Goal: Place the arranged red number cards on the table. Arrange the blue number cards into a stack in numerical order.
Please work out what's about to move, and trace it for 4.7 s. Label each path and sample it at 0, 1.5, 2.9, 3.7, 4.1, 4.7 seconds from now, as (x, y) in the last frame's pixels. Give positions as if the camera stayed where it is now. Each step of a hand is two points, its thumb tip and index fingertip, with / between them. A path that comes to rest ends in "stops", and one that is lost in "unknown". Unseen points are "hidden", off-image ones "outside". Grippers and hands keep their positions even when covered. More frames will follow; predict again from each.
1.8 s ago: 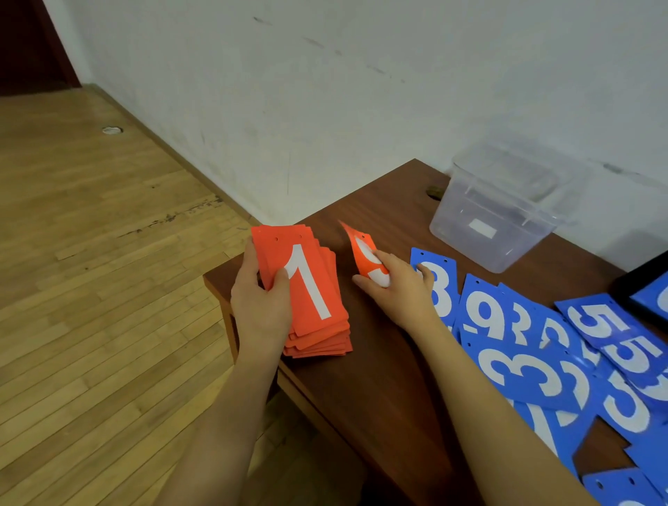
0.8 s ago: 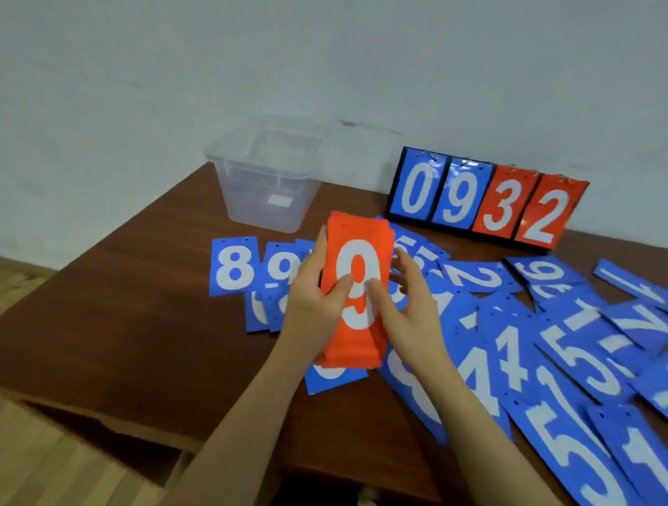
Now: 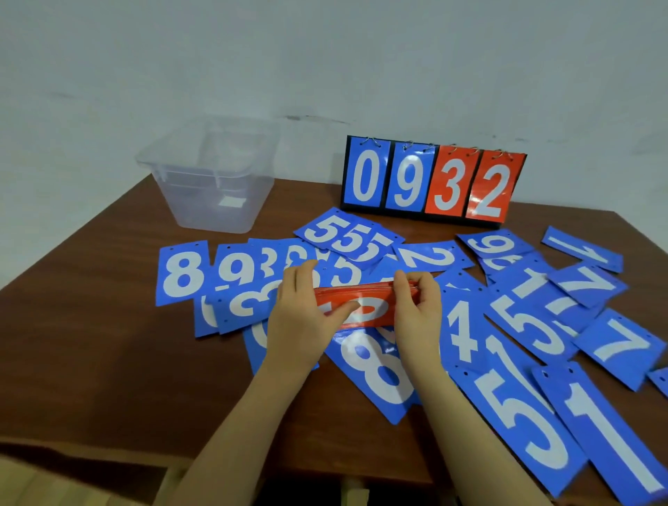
stack of red number cards: (360, 306) (343, 247) (292, 201) (296, 208) stops
red number 9 card: (360, 309) (343, 247) (292, 201) (296, 206) stops
blue number 1 card: (382, 295) (382, 295) (382, 295) (380, 295) (370, 254) (361, 264)
left hand: (357, 300)/(319, 261) (321, 231)/(315, 193) (305, 211)/(303, 208) (363, 300)/(344, 271) (355, 268)/(351, 237) (358, 277)/(348, 253)
right hand: (399, 270)/(396, 278) (349, 220)/(366, 187) (334, 202)/(331, 204) (382, 300)/(385, 274) (362, 302)/(360, 270) (361, 270)/(378, 268)

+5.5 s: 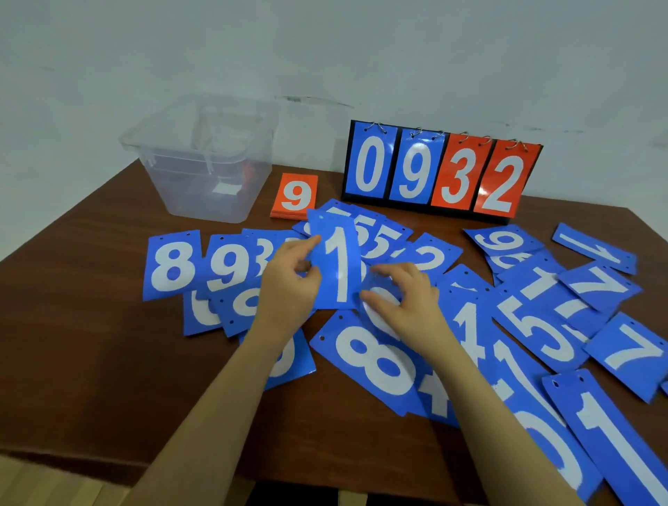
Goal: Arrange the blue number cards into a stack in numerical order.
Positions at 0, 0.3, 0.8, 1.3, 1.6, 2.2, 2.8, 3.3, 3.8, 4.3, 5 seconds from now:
blue number 1 card: (335, 261) (307, 299) (280, 307) hidden hidden hidden hidden hidden hidden hidden hidden
stack of blue number cards: hidden hidden hidden (340, 301) (361, 274) (363, 256) (361, 285) (371, 326) (364, 333) (346, 321) (327, 312)
blue number 8 card: (374, 360) (368, 357) (363, 297) (354, 306) (363, 278) (362, 262) (359, 284) hidden hidden hidden hidden
blue number 2 card: (426, 258) (426, 258) (426, 258) (426, 258) (421, 267) (421, 265) (398, 287) (370, 327) (362, 333) (342, 322) hidden
blue number 4 card: (433, 391) (433, 391) (433, 391) (433, 391) (433, 391) (433, 391) (433, 391) (429, 371) (427, 368) (424, 328) (333, 318)
left hand: (312, 263)/(316, 231) (292, 286)/(282, 262) (261, 302)/(253, 265) (329, 290)/(303, 246) (344, 252)/(331, 225) (346, 237)/(340, 210) (343, 260)/(342, 226) (359, 297)/(345, 257) (354, 305)/(344, 265) (332, 294)/(321, 255) (309, 285)/(286, 248)
right hand: (362, 288)/(369, 266) (336, 353)/(364, 315) (376, 276)/(381, 246) (378, 279)/(383, 262) (433, 257)/(447, 256) (444, 245)/(450, 228) (436, 262)/(442, 237) (421, 337)/(443, 304) (415, 351)/(436, 321) (421, 308)/(424, 277) (376, 295)/(383, 261)

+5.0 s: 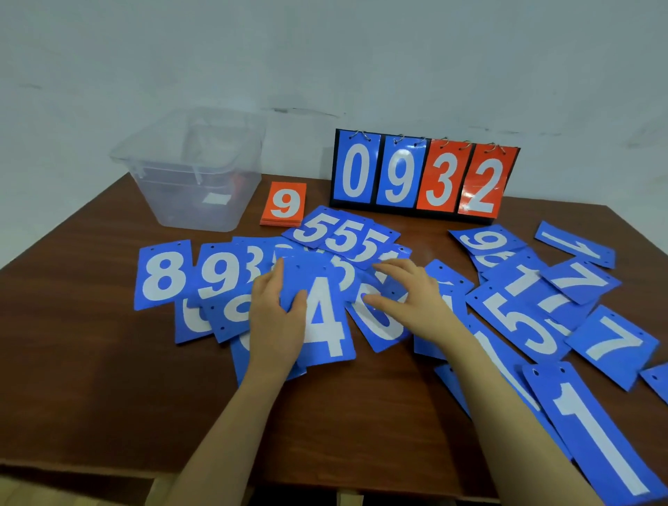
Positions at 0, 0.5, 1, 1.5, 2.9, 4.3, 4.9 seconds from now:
stack of blue number cards: (317, 311) (302, 312) (311, 321) (300, 328) (352, 315) (349, 306) (334, 284)
blue number 4 card: (322, 315) (306, 317) (316, 325) (304, 331) hidden hidden hidden
blue number 0 card: (379, 313) (360, 310) (366, 305) (356, 294) (361, 322) hidden hidden
blue number 4 card: (444, 313) (444, 313) (444, 313) (444, 313) (423, 348) (355, 309) (341, 284)
blue number 7 card: hidden hidden hidden hidden (404, 295) (413, 301) (380, 263)
left hand: (299, 285)/(276, 252) (282, 288)/(261, 256) (295, 295)/(276, 260) (279, 302)/(256, 264) (344, 293)/(330, 248) (334, 287)/(313, 246) (323, 269)/(298, 227)
right hand: (363, 293)/(370, 261) (343, 306)/(357, 274) (352, 316)/(358, 285) (367, 291)/(359, 282) (441, 314)/(450, 304) (406, 303)/(421, 281) (401, 249)/(410, 243)

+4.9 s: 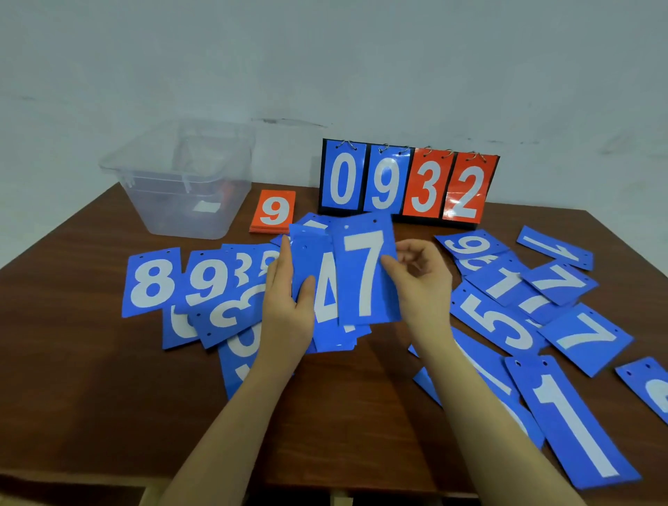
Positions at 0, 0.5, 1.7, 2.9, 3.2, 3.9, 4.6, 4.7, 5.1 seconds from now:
stack of blue number cards: (322, 290) (372, 321) (388, 330) (346, 323) (351, 315) (351, 278) (330, 295) (337, 297) (311, 289)
blue number 7 card: (365, 269) (375, 323) hidden hidden hidden hidden hidden hidden hidden
blue number 5 card: (485, 412) (485, 412) (401, 343) (357, 337) hidden hidden hidden hidden hidden
blue number 7 card: (482, 365) (482, 365) (482, 365) (429, 339) (379, 330) (358, 258) (329, 288) hidden hidden
blue number 1 card: hidden hidden hidden hidden (432, 291) (413, 295) (375, 297) (362, 303) (316, 292)
left hand: (311, 275)/(286, 235) (359, 300)/(329, 254) (380, 307)/(348, 258) (338, 307)/(314, 263) (347, 300)/(316, 257) (340, 266)/(320, 230) (323, 279)/(303, 240) (322, 277)/(303, 240) (295, 273)/(272, 238)
right hand: (386, 256)/(394, 249) (426, 328)/(437, 321) (415, 293)/(424, 284) (425, 291)/(432, 286) (388, 287)/(396, 286) (416, 287)/(441, 270) (393, 244)/(394, 237) (368, 249)/(367, 243) (373, 254)/(381, 250)

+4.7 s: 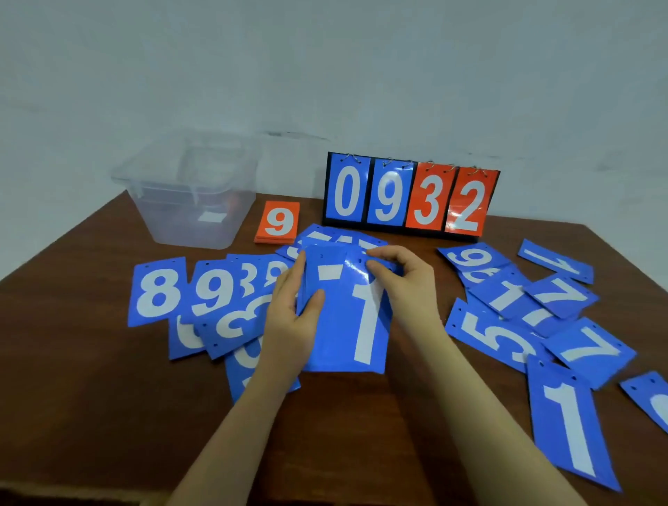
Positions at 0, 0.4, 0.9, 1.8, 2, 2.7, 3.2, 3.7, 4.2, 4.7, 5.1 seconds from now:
stack of blue number cards: (339, 308) (312, 299) (312, 297) (383, 325) (394, 321) (387, 318) (396, 314) (453, 347) (460, 362) (444, 351) (481, 349)
blue number 1 card: (363, 313) (317, 303) (316, 300) hidden hidden hidden hidden hidden hidden hidden hidden
blue number 1 card: hidden (361, 297) (366, 300) (394, 326) (404, 320) (395, 318) (404, 315) hidden hidden hidden hidden
blue number 5 card: (498, 338) (498, 338) (498, 338) (498, 338) (498, 338) (463, 326) (445, 295) (466, 346) (478, 365) (460, 354) hidden
blue number 1 card: (570, 423) (570, 423) (570, 423) (570, 423) (570, 423) (570, 423) (570, 423) (570, 423) (545, 410) (526, 368) (491, 352)
left hand: (324, 288)/(305, 251) (296, 284)/(273, 249) (298, 281)/(277, 246) (371, 304)/(346, 264) (378, 302)/(355, 262) (373, 302)/(359, 262) (382, 293)/(365, 253) (434, 326)/(419, 280) (445, 341)/(434, 295) (429, 333)/(419, 288) (471, 330)/(457, 280)
right hand: (369, 259)/(368, 254) (372, 264)/(380, 261) (374, 291)/(384, 279) (393, 306)/(412, 275) (448, 310)/(460, 292) (460, 307)/(457, 295) (461, 274)/(476, 252) (498, 333)/(511, 324) (510, 386)/(561, 375) (537, 332)/(557, 318) (509, 318)/(521, 312)

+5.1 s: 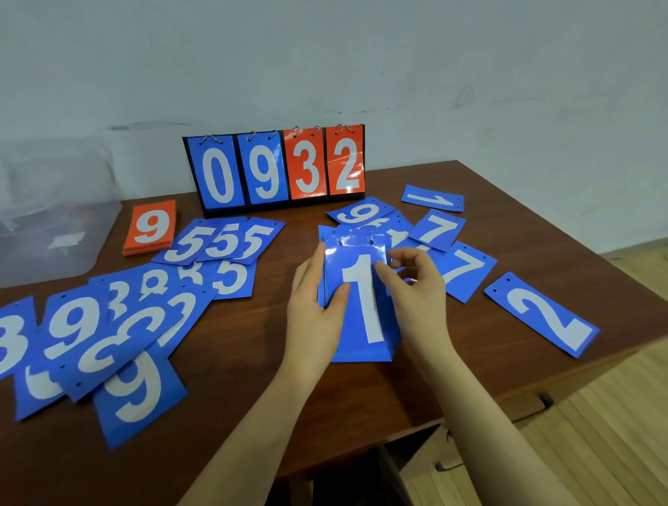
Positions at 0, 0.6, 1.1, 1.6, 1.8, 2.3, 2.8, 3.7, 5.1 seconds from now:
stack of blue number cards: (357, 297) (394, 304) (346, 303) (334, 298) (335, 297) (355, 283) (337, 287) (328, 286) (315, 259)
blue number 1 card: (362, 297) (405, 304) (353, 302) (340, 297) (339, 296) hidden hidden hidden hidden
blue number 2 card: (542, 314) (518, 314) (424, 298) (415, 300) (393, 280) (359, 283) (340, 286) (331, 285) hidden
blue number 7 card: (463, 269) (463, 269) (463, 269) (463, 269) (463, 269) (455, 264) (405, 290) (394, 289) (315, 255)
blue card with curved digit: (400, 269) (400, 269) (400, 269) (400, 269) (400, 269) (400, 269) (400, 269) hidden (390, 280)
left hand: (345, 282)/(323, 239) (380, 286)/(363, 245) (330, 286)/(311, 247) (321, 282)/(302, 243) (320, 281)/(301, 243) (343, 268)/(315, 230) (323, 272)/(297, 236) (316, 272)/(292, 237) (301, 246)/(275, 217)
right hand: (380, 261)/(389, 252) (458, 283)/(456, 283) (403, 297)/(431, 274) (420, 276)/(419, 265) (408, 261)/(418, 254) (400, 256)/(408, 250) (396, 298)/(391, 299) (395, 271)/(407, 230) (368, 260)/(371, 246)

